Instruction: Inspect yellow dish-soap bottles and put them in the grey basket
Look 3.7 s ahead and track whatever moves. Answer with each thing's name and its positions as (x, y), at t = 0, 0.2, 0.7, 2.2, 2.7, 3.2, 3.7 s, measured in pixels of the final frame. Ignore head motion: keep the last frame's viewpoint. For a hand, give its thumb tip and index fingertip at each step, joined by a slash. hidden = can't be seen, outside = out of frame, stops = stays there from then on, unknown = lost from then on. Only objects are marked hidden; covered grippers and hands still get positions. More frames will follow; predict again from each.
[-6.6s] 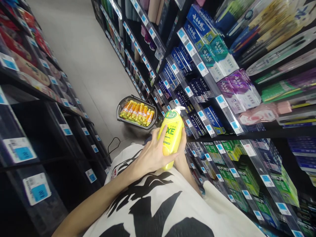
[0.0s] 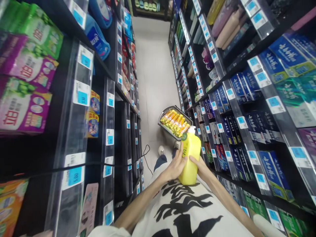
yellow AXE pump bottle: (189, 158) (194, 158) (201, 152) (162, 139) (137, 148) (127, 153) hidden
left hand: (186, 156)/(184, 143) (193, 157)/(188, 142) (198, 144)/(195, 135) (160, 138)/(156, 139) (133, 150)/(131, 151) (123, 156)/(121, 157) unknown
right hand: (189, 156)/(185, 151) (198, 152)/(190, 153) unknown

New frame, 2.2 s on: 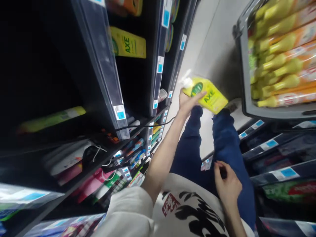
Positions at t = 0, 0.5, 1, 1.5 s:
yellow AXE pump bottle: (207, 95) (153, 85) (136, 86) hidden
left hand: (205, 91)/(195, 86) (143, 86)/(143, 85) (126, 89)/(124, 88) unknown
right hand: (218, 165)/(217, 164) (212, 160)/(214, 160) (203, 156)/(205, 157) (202, 153)/(205, 155)

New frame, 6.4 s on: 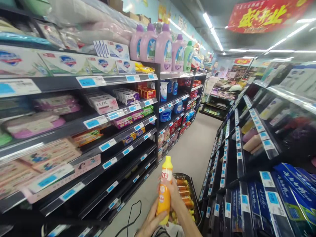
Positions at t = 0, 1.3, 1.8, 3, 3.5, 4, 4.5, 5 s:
slim orange dish-soap bottle with yellow cap: (164, 191) (165, 185) (169, 189) (174, 196) (175, 199) (177, 198) (180, 196) (177, 189)
left hand: (165, 207)/(168, 193) (160, 195)/(166, 191) (171, 203)/(163, 195) unknown
right hand: (163, 176)/(162, 176) (170, 167)/(159, 174) (170, 173)/(168, 169) (183, 171)/(174, 173) (184, 173)/(175, 174) (184, 172)/(176, 173) (187, 171)/(179, 171) (184, 170)/(175, 172)

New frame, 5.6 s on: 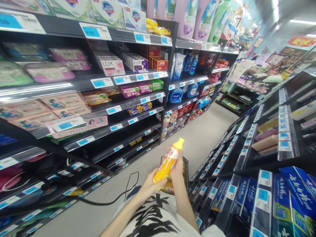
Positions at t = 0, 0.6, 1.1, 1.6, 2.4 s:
slim orange dish-soap bottle with yellow cap: (168, 162) (167, 160) (166, 162) (167, 162) (159, 172)
left hand: (168, 178)/(166, 174) (166, 178)/(162, 169) (164, 181)/(158, 168) (164, 181)/(160, 169) (157, 176)/(157, 161)
right hand: (179, 149)/(171, 148) (175, 147)/(170, 147) (179, 147)/(172, 151) (180, 147)/(172, 150) (150, 168)/(151, 152)

